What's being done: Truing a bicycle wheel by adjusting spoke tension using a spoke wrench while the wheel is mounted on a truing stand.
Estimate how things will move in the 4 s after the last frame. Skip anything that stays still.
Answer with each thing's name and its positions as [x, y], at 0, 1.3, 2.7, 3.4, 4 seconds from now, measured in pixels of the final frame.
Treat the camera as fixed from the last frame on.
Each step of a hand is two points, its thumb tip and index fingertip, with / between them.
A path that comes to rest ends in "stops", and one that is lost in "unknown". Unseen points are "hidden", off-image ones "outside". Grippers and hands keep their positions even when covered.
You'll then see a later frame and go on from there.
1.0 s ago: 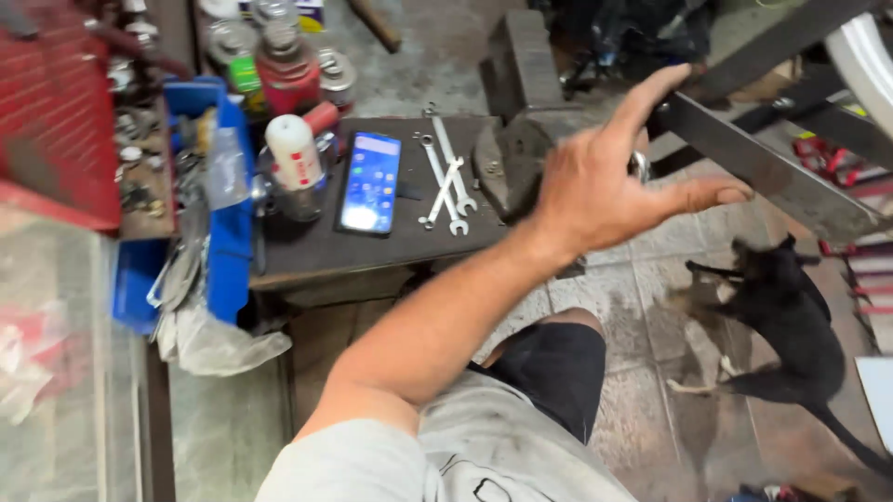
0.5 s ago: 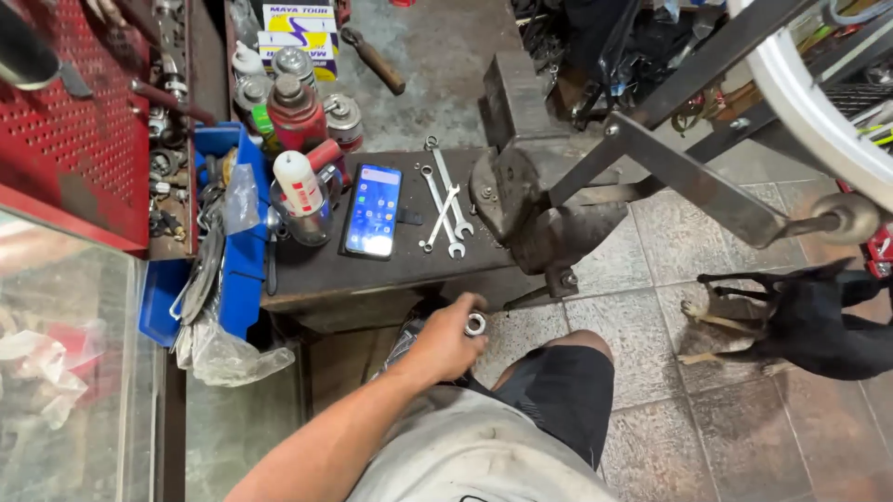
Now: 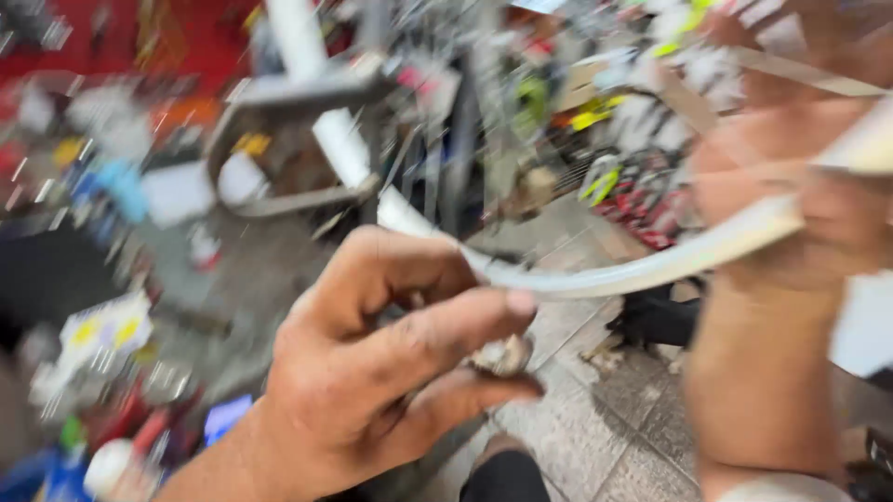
round metal spoke wrench: [501, 354] outside outside outside outside
silver spoked bicycle wheel: [558, 98] outside outside outside outside
left hand: [529, 391]/[518, 291] outside outside outside outside
right hand: [816, 184]/outside outside outside outside outside

